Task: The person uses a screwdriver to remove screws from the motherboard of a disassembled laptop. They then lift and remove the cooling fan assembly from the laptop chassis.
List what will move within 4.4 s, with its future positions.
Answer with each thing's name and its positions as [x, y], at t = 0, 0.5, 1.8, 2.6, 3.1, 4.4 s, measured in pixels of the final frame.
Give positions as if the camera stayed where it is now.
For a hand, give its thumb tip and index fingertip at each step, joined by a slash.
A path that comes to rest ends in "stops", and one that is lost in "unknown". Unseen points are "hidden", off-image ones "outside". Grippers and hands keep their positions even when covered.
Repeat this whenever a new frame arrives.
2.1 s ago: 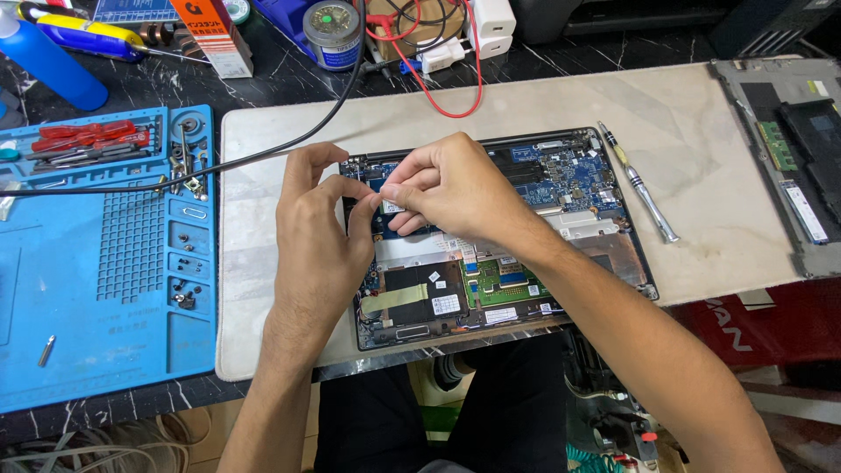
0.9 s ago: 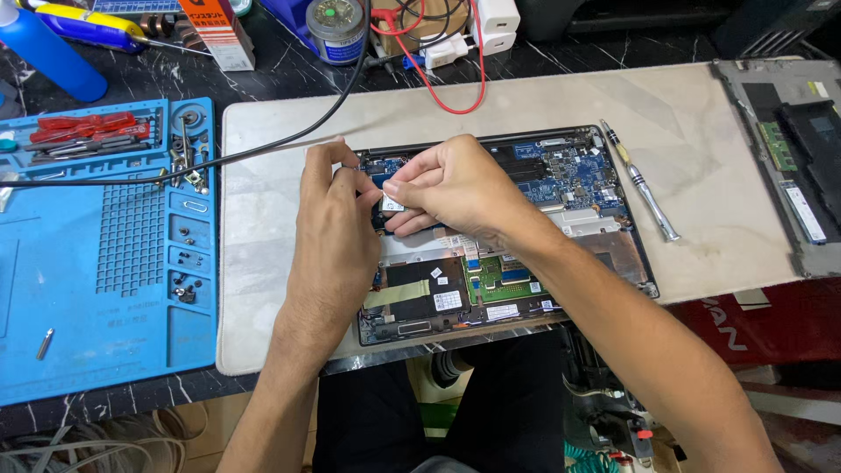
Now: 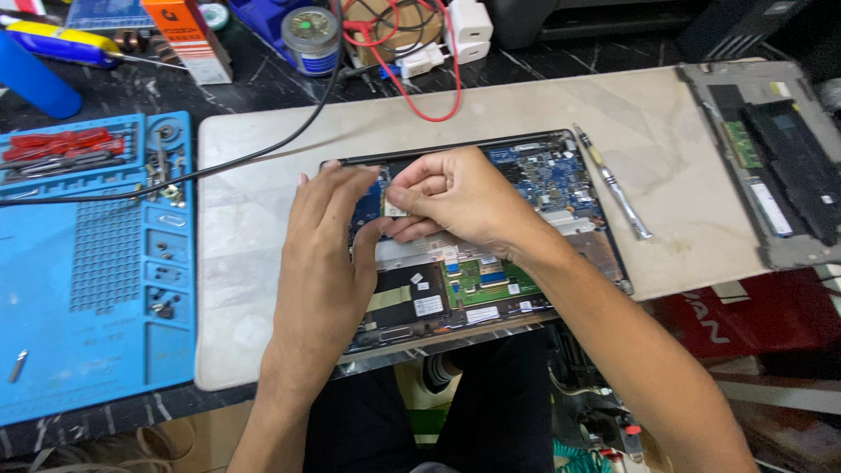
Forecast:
silver precision screwdriver: [611, 181] [611, 181] [611, 181] [528, 185] [461, 169] [334, 175]
small wireless card with white label: [394, 206] [535, 231] hidden [748, 195] hidden hidden
left hand: [373, 219]/[376, 179] [495, 240]/[504, 211] [580, 277]/[575, 244] [316, 255]/[304, 229] [372, 287]/[316, 215] [399, 309]/[314, 212]
right hand: [386, 196]/[390, 198] [502, 237]/[498, 216] [719, 193]/[710, 191] [544, 199]/[555, 175] [466, 157]/[476, 162] [329, 160]/[321, 139]

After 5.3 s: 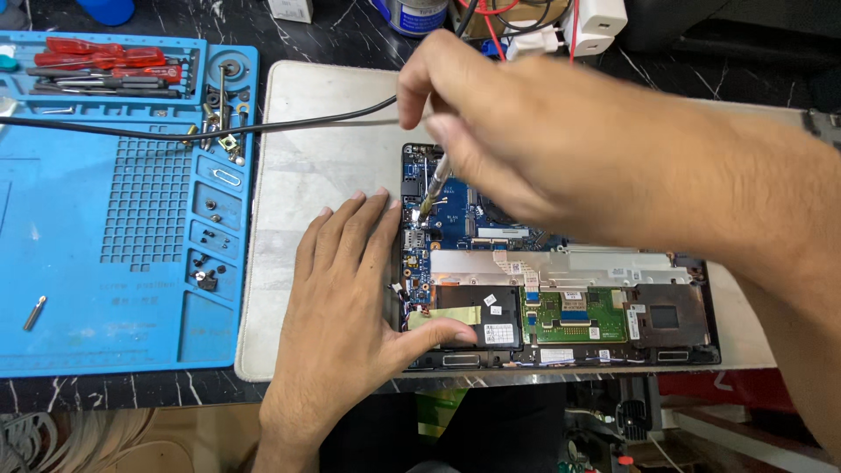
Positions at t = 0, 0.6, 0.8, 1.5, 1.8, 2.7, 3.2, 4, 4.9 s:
silver precision screwdriver: [444, 164] [458, 163] [459, 166] [465, 149] [471, 163] [491, 189] [498, 183] [470, 194] [487, 199]
left hand: [478, 337]/[395, 207] [483, 369]/[396, 203] [471, 374]/[406, 219] [463, 354]/[409, 296] [411, 317]/[410, 304] [388, 346]/[396, 304] [390, 297]/[390, 293] [379, 240]/[401, 213] [378, 247]/[400, 219]
right hand: [443, 138]/[423, 115] [457, 149]/[430, 132] [442, 147]/[444, 131] [455, 152]/[438, 130] [445, 148]/[437, 123] [436, 175]/[459, 136] [445, 157]/[462, 132] [450, 153]/[439, 126] [488, 173]/[491, 145]

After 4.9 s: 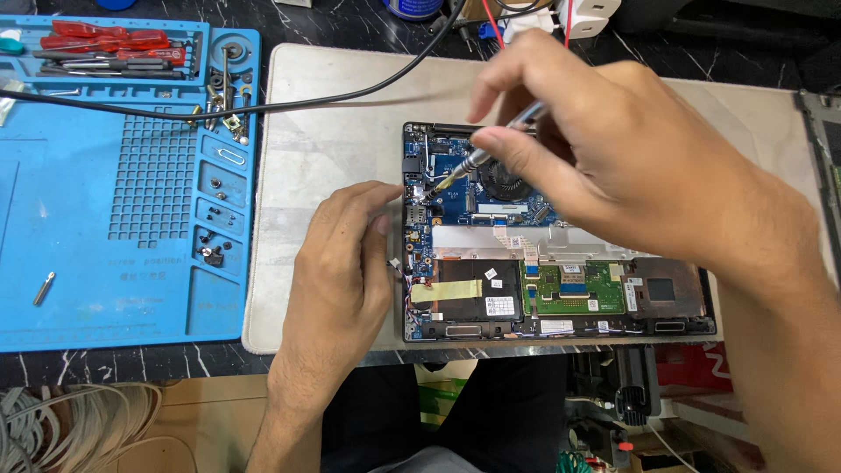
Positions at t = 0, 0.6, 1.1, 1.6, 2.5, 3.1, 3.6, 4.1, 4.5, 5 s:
silver precision screwdriver: [482, 154] [580, 223] [485, 222] [498, 194] [689, 202] [628, 177] [609, 175] [544, 118] [555, 132] [559, 129]
left hand: [378, 220]/[399, 193] [466, 267]/[447, 248] [310, 241]/[305, 236] [190, 221]/[190, 207] [434, 227]/[444, 199] stops
right hand: [484, 140]/[486, 113] [660, 188]/[653, 188] [554, 207]/[563, 204] [554, 183]/[567, 179] [736, 192]/[759, 192] [647, 162]/[671, 153] [620, 161]/[648, 147] [539, 66]/[497, 52] [541, 89]/[529, 90] [565, 124]/[536, 97]

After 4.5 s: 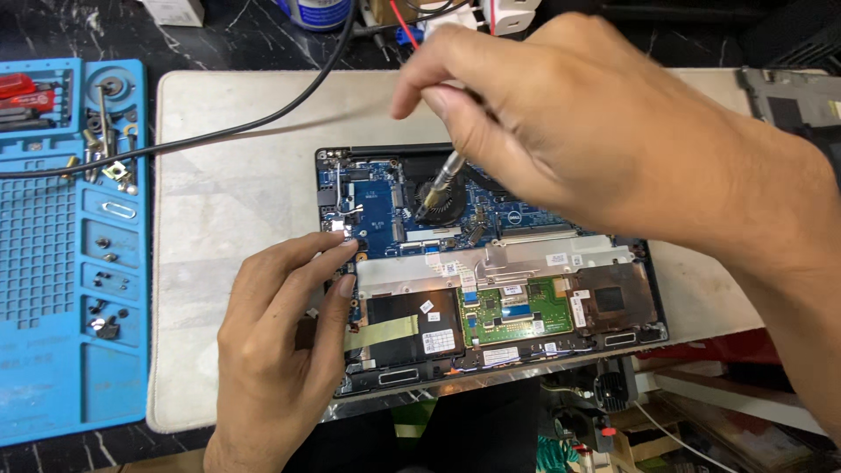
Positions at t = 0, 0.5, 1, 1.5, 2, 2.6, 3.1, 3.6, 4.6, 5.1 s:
silver precision screwdriver: [455, 160] [460, 155] [454, 158] [464, 169] [463, 175] [467, 172] [475, 169] [563, 192] [442, 256] [365, 250]
left hand: [342, 276]/[351, 244] [340, 276]/[350, 244] [340, 276]/[349, 244] [342, 276]/[351, 246] [342, 277]/[351, 246] [343, 277]/[351, 246] [343, 278]/[352, 246] [353, 282]/[357, 256] [266, 309]/[268, 301] [61, 280]/[50, 277]
right hand: [429, 115]/[421, 114] [464, 151]/[432, 120] [464, 143]/[416, 104] [462, 147]/[443, 117] [454, 149]/[452, 125] [455, 162]/[442, 116] [477, 184]/[472, 124] [612, 151]/[636, 140] [495, 229]/[514, 219] [404, 221]/[430, 211]

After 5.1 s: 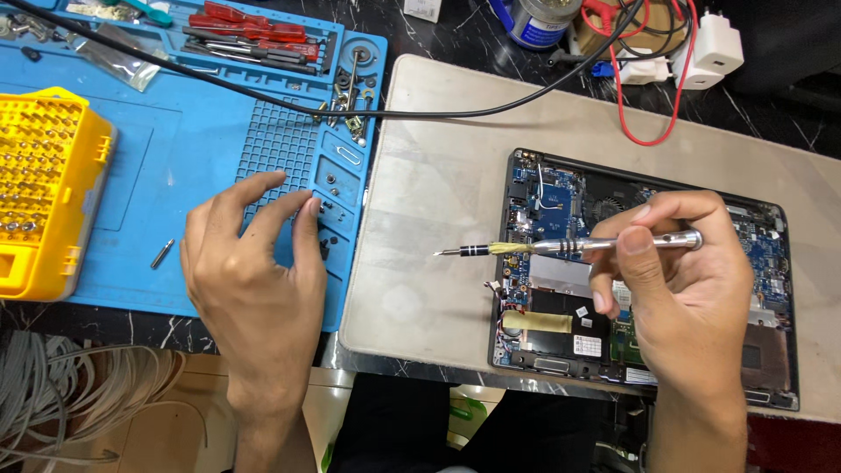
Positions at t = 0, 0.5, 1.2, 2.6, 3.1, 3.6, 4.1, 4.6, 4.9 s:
silver precision screwdriver: [568, 246] [610, 241] [774, 257] [791, 206] [788, 205] [785, 202] [780, 203] [737, 176] [752, 169]
left hand: [311, 202]/[306, 197] [316, 201]/[316, 189] [595, 300]/[563, 238] [582, 322]/[555, 244] [583, 324]/[556, 245] [583, 322]/[556, 245] [576, 319]/[554, 246] [568, 315]/[553, 246] [570, 312]/[557, 248]
right hand: [629, 230]/[645, 227] [675, 226]/[691, 227] outside [823, 187]/outside [813, 186]/outside [810, 182]/outside [803, 190]/[831, 184] [713, 121]/[772, 165] [789, 126]/[738, 122]

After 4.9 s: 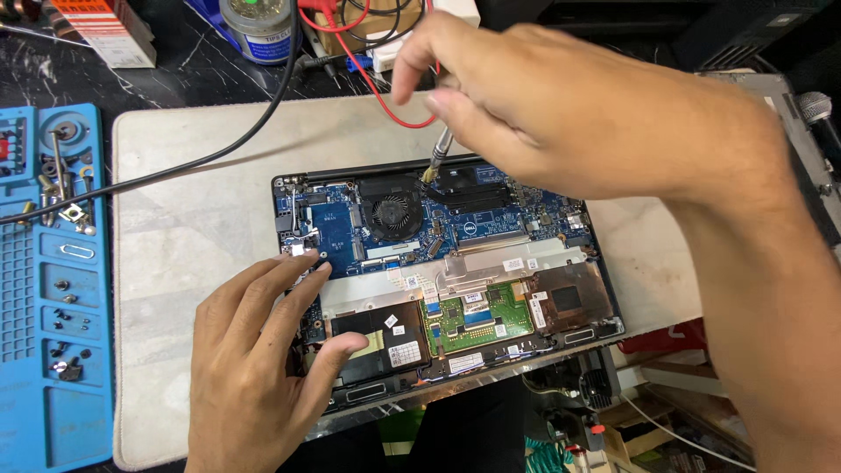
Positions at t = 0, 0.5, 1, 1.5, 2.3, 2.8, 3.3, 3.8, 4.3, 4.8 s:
silver precision screwdriver: [444, 141] [459, 129] [459, 134] [459, 138] [463, 139] [472, 140] [477, 141] [558, 171] [527, 180] [524, 183]
left hand: [362, 331]/[325, 271] [362, 331]/[325, 270] [361, 332]/[324, 269] [360, 331]/[324, 272] [360, 331]/[325, 274] [360, 331]/[325, 274] [360, 332]/[327, 274] [360, 324]/[332, 284] [356, 317]/[335, 280] [353, 316]/[334, 280]
right hand: [445, 92]/[416, 98] [456, 99]/[438, 81] [473, 100]/[437, 99] [446, 114]/[452, 101] [477, 134]/[436, 95] [486, 119]/[446, 94] [478, 137]/[457, 102] [614, 140]/[615, 129] [566, 169]/[570, 161] [565, 171]/[568, 161]

